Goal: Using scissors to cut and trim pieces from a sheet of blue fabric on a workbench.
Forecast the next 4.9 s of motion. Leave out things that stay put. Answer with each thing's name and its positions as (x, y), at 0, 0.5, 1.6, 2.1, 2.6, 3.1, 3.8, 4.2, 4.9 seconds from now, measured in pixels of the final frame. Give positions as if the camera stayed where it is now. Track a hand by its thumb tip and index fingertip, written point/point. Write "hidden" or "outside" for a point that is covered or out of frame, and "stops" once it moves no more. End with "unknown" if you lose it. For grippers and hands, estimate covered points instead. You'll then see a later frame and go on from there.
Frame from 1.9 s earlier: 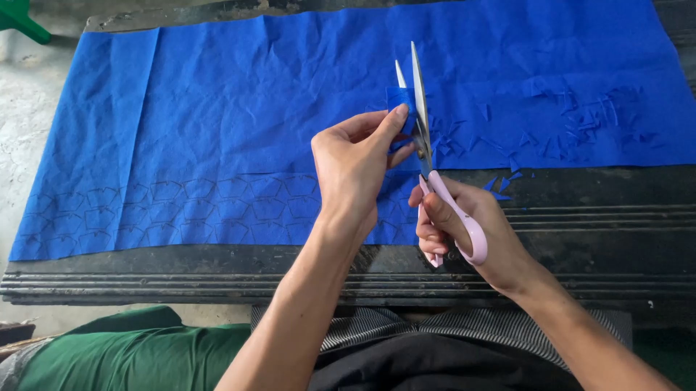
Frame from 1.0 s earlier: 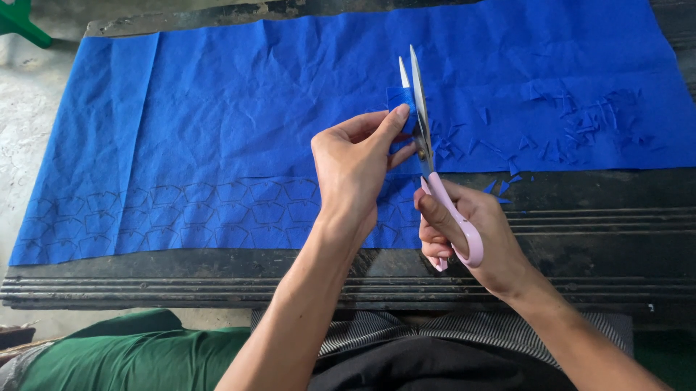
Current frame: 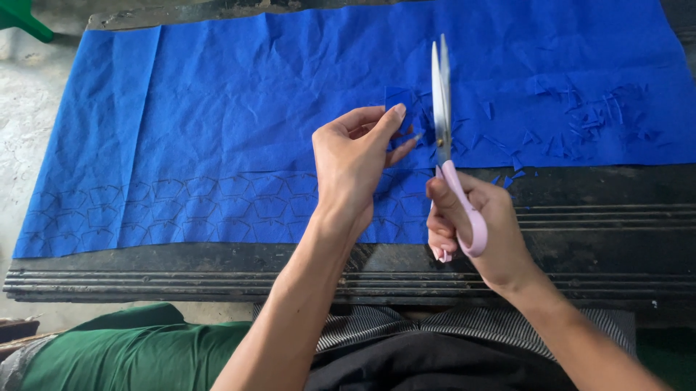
pink-handled scissors: (445, 159) (432, 171) (424, 173) (430, 163) stops
small blue fabric piece: (399, 103) (393, 100) (401, 94) (416, 100) (415, 100) (415, 102) (418, 98) (413, 97) (412, 101)
left hand: (406, 108)/(404, 112) (388, 112)/(388, 103) (396, 100)/(386, 96) (410, 107)/(402, 104) (408, 107)/(400, 104) (410, 107)/(401, 106) (411, 106)/(402, 104) (407, 101)/(400, 94) (404, 107)/(397, 98)
right hand: (429, 177)/(431, 209) (425, 192)/(424, 224) (414, 201)/(409, 212) (426, 187)/(412, 203) (428, 186)/(411, 201) (428, 187)/(411, 204) (425, 183)/(424, 218) (433, 182)/(419, 211) (432, 182)/(417, 210)

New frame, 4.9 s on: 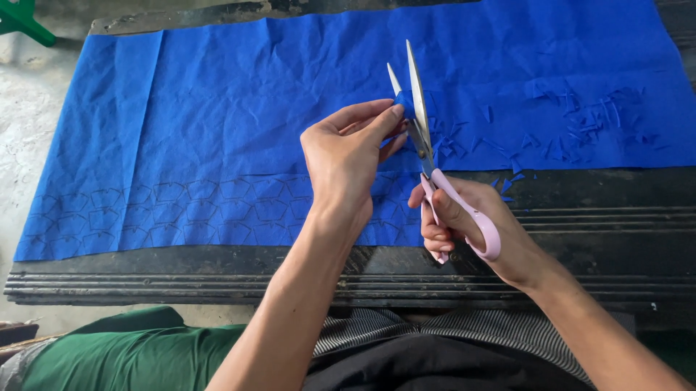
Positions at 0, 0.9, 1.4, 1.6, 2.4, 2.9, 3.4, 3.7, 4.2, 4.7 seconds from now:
pink-handled scissors: (428, 166) (430, 167) (430, 166) (430, 166) (487, 81) (431, 152) stops
small blue fabric piece: (411, 104) (416, 109) (418, 105) (410, 91) (418, 115) (401, 81) (415, 95) stops
left hand: (403, 110)/(396, 101) (409, 113)/(399, 105) (407, 109)/(400, 103) (397, 100)/(391, 96) (402, 117)/(398, 116) (382, 85)/(380, 86) (400, 99)/(396, 100) stops
right hand: (430, 184)/(416, 212) (432, 183)/(422, 217) (428, 182)/(423, 214) (429, 183)/(413, 202) (442, 118)/(452, 105) (430, 176)/(408, 193) (431, 184)/(399, 195) (431, 178)/(400, 193) (434, 177)/(402, 193) (428, 182)/(408, 199)

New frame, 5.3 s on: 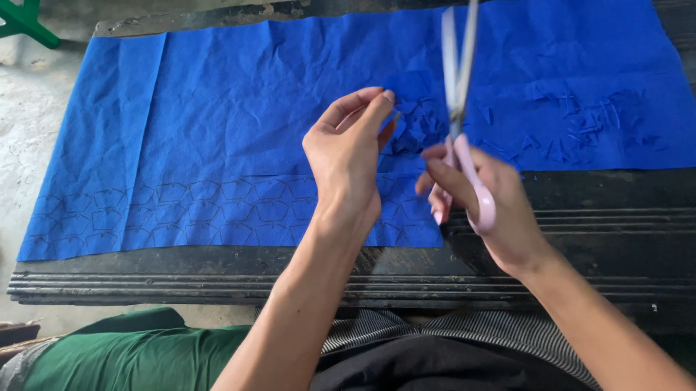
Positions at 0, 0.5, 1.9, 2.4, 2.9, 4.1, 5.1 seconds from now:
pink-handled scissors: (456, 128) (482, 78) (491, 74) (501, 65) (500, 67) (496, 70) (511, 76)
small blue fabric piece: (408, 88) (430, 113) (425, 96) (432, 89) (428, 93) (419, 95) (426, 104)
left hand: (390, 93)/(383, 94) (415, 112)/(411, 107) (410, 97)/(405, 94) (415, 102)/(411, 103) (418, 112)/(419, 99) (416, 111)/(424, 107) (408, 108)/(419, 111)
right hand: (430, 162)/(425, 159) (425, 122)/(444, 103) (426, 121)/(449, 99) (435, 113)/(456, 90) (438, 114)/(453, 93) (440, 111)/(449, 91) (444, 127)/(465, 103)

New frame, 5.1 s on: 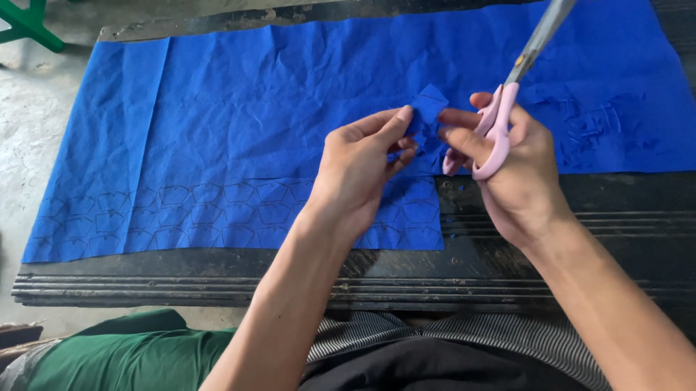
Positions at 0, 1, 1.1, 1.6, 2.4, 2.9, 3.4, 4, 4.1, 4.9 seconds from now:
pink-handled scissors: (512, 79) (481, 94) (472, 101) (443, 148) (436, 156) (435, 158) (434, 156) (434, 159) (434, 159) (470, 145)
small blue fabric piece: (427, 106) (412, 120) (407, 115) (398, 94) (399, 93) (399, 96) (400, 95) (399, 95) (399, 95) (388, 129)
left hand: (409, 110)/(420, 114) (421, 125)/(403, 121) (419, 122)/(396, 108) (405, 101)/(383, 107) (407, 100)/(389, 100) (408, 102)/(386, 107) (407, 102)/(388, 107) (408, 101)/(390, 106) (407, 102)/(391, 106) (386, 139)/(379, 131)
right hand: (445, 130)/(467, 105) (432, 141)/(446, 124) (431, 145)/(441, 131) (437, 178)/(414, 177) (437, 188)/(406, 180) (440, 188)/(404, 184) (436, 188)/(414, 191) (433, 191)/(413, 198) (433, 192)/(414, 197) (442, 173)/(447, 167)

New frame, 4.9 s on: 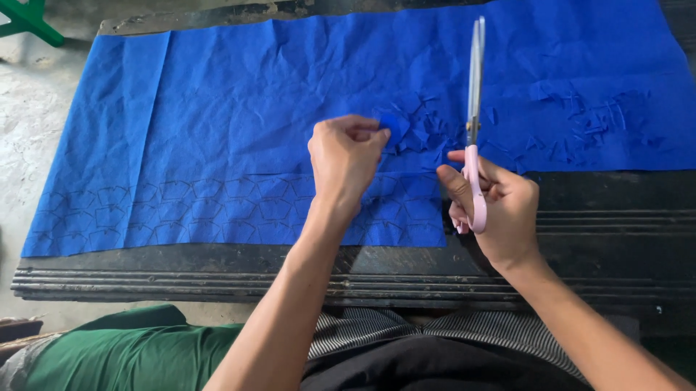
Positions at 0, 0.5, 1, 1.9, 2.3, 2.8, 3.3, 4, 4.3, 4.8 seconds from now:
pink-handled scissors: (472, 141) (469, 143) (464, 143) (440, 167) (433, 172) (436, 182) (438, 215) (419, 209) (425, 204) (417, 209)
large blue fabric sheet: (356, 112) (356, 112) (355, 111) (355, 115) (356, 116) (352, 117) (348, 117) (347, 119) stops
left hand: (387, 135)/(380, 127) (374, 149)/(382, 139) (392, 191)/(389, 166) (362, 136)/(363, 123) (360, 158)/(362, 135) (346, 141)/(350, 130) (320, 122)/(317, 142) (328, 125)/(339, 132) (344, 136)/(343, 149) (347, 137)/(353, 150)
right hand: (443, 170)/(448, 164) (444, 170)/(445, 163) (441, 174)/(443, 164) (423, 210)/(426, 191) (421, 217)/(424, 197) (425, 223)/(425, 225) (448, 228)/(438, 265) (421, 238)/(408, 250) (431, 235)/(416, 245) (421, 240)/(410, 250)

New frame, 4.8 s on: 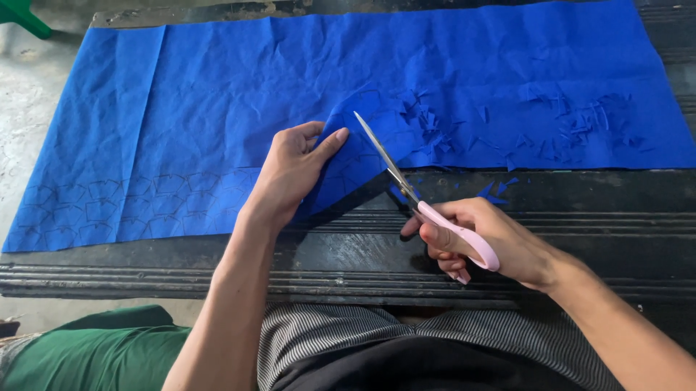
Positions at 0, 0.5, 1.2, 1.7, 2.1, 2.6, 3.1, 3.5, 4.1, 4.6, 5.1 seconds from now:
left hand: (347, 129)/(352, 142) (349, 133)/(350, 137) (347, 139)/(343, 136) (347, 140)/(333, 132) (346, 142)/(333, 133) (347, 139)/(337, 132) (348, 140)/(337, 132) (345, 143)/(336, 133) (357, 157)/(348, 143) (357, 157)/(347, 144) (358, 167)/(348, 149)
right hand: (419, 228)/(407, 240) (417, 222)/(423, 247) (417, 229)/(434, 253) (420, 236)/(436, 257) (414, 237)/(433, 259) (408, 235)/(424, 259) (408, 239)/(417, 253) (417, 245)/(426, 252) (410, 238)/(422, 256) (409, 239)/(423, 252) (409, 238)/(415, 245)

